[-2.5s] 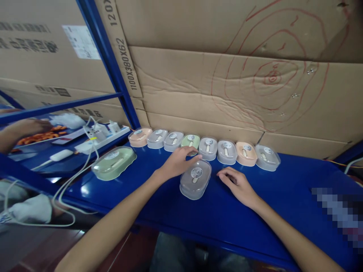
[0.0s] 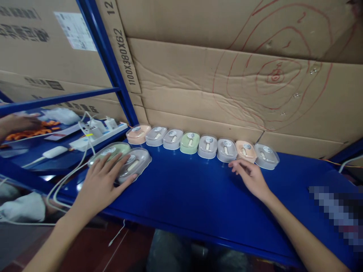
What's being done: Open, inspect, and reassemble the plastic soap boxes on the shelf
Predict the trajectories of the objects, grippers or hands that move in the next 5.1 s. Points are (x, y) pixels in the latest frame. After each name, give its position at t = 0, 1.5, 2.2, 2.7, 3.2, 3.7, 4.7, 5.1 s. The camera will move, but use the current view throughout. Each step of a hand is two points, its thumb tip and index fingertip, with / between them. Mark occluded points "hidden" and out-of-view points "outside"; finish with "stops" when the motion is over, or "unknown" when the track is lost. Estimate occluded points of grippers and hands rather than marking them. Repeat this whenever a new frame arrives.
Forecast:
gray slotted soap box shell: (266, 157) (237, 168) (225, 180) (222, 180) (222, 180) (220, 181) (228, 171) (247, 155)
clear soap box lid with round sticker: (266, 153) (239, 163) (227, 174) (259, 174) (258, 174) (268, 175) stops
cream soap box base: hidden hidden hidden (222, 191) (222, 192) (220, 192) (222, 184) (222, 174)
left hand: (133, 174)/(130, 156) (228, 181)/(224, 144) (220, 198)/(225, 159) (216, 199)/(225, 170) (215, 201)/(223, 167) (215, 199)/(226, 166) (220, 194)/(221, 154) (219, 189)/(219, 150)
right hand: (233, 163)/(230, 168) (239, 176)/(237, 156) (226, 191)/(222, 166) (261, 188)/(253, 168) (253, 181)/(250, 162) (220, 198)/(212, 172) (227, 178)/(223, 167) (255, 151)/(243, 151)

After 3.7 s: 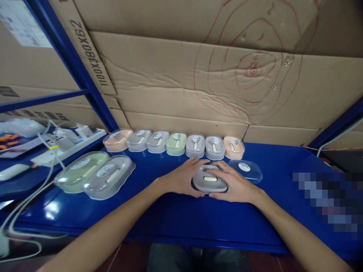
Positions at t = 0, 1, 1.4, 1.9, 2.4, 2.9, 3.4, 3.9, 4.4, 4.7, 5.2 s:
gray slotted soap box shell: (210, 180) (215, 169) (233, 150) (235, 150) (233, 151) (222, 157) (213, 167) (211, 168) stops
cream soap box base: (210, 191) (211, 182) (210, 172) (210, 168) (209, 165) (208, 167) (214, 167) (211, 168) stops
left hand: (205, 199)/(215, 163) (209, 193)/(209, 152) (208, 189)/(206, 148) (208, 184)/(206, 156) (207, 180)/(205, 153) (208, 180)/(207, 153) (209, 183)/(209, 155) (204, 173)/(206, 157) (204, 173)/(205, 155) (205, 169)/(207, 157) (203, 170)/(206, 159)
right hand: (211, 197)/(201, 171) (215, 176)/(211, 165) (241, 146)/(230, 147) (246, 143)/(231, 145) (242, 144)/(229, 142) (223, 164)/(220, 153) (211, 183)/(209, 162) (210, 182)/(210, 158) (217, 164)/(217, 155) (216, 165)/(216, 155) (215, 168)/(214, 155)

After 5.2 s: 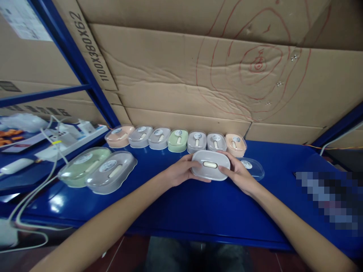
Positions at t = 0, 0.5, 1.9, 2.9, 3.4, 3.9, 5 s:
gray slotted soap box shell: (210, 165) (210, 165) (202, 156) (212, 172) (213, 173) (213, 173) (215, 163)
clear soap box lid with round sticker: (252, 168) (252, 168) (234, 159) (215, 168) (215, 170) (215, 170) (215, 167)
cream soap box base: (210, 165) (210, 164) (202, 156) hidden hidden hidden hidden
left hand: (205, 168)/(207, 157) (207, 163)/(209, 156) (193, 144)/(202, 148) (209, 155)/(217, 159) (211, 157)/(217, 160) (215, 163)/(219, 161) (213, 176)/(211, 156)
right hand: (216, 165)/(215, 153) (217, 164)/(216, 153) (224, 167)/(227, 147) (207, 185)/(210, 154) (209, 185)/(210, 154) (208, 185)/(209, 155) (224, 162)/(225, 159)

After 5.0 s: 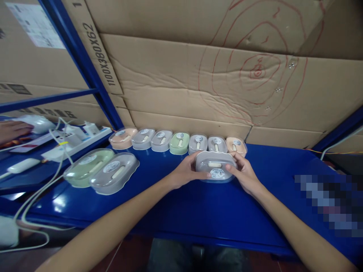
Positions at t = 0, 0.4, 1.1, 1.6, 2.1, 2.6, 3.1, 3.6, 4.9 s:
gray slotted soap box shell: (216, 165) (213, 174) (196, 182) (199, 181) (185, 176) (150, 176) (143, 177) (140, 179) (140, 179)
clear soap box lid with round sticker: (216, 169) (213, 174) (196, 178) (199, 176) (186, 172) (150, 172) (144, 172) (140, 175) (140, 175)
left hand: (213, 178)/(211, 159) (212, 169)/(210, 161) (203, 161)/(193, 169) (203, 158)/(200, 153) (185, 192)/(193, 176) (152, 191)/(158, 170) (147, 188)/(150, 171) (127, 176)/(116, 158) (129, 178)/(116, 162)
right hand: (225, 165)/(226, 162) (220, 170)/(221, 169) (210, 178)/(223, 188) (214, 171)/(218, 185) stops

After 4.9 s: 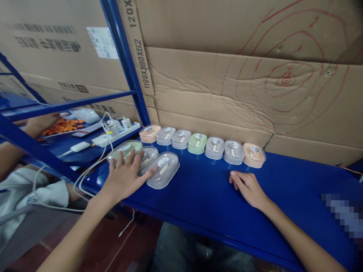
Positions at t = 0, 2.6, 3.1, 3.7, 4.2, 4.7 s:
peach slotted soap box shell: (254, 156) (257, 160) (256, 158) (257, 158) (236, 162) (229, 163)
clear soap box lid with round sticker: (254, 151) (259, 157) (259, 155) (261, 155) (242, 159) (256, 156)
cream soap box base: hidden hidden hidden hidden (236, 163) (228, 162)
right hand: (231, 172)/(231, 185) (251, 166)/(262, 160) (251, 167)/(261, 159) (256, 162)/(264, 153) (233, 175)/(241, 152) (254, 158)/(253, 148)

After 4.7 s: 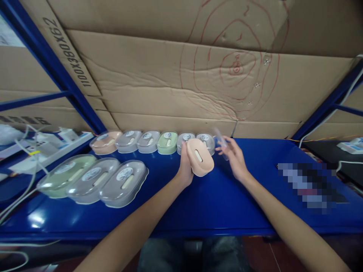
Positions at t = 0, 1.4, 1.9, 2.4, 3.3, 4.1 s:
peach slotted soap box shell: (200, 156) (199, 156) (200, 156) (198, 154) (224, 139) (226, 149)
clear soap box lid with round sticker: (222, 144) (240, 151) (240, 151) (240, 151) (240, 151) hidden

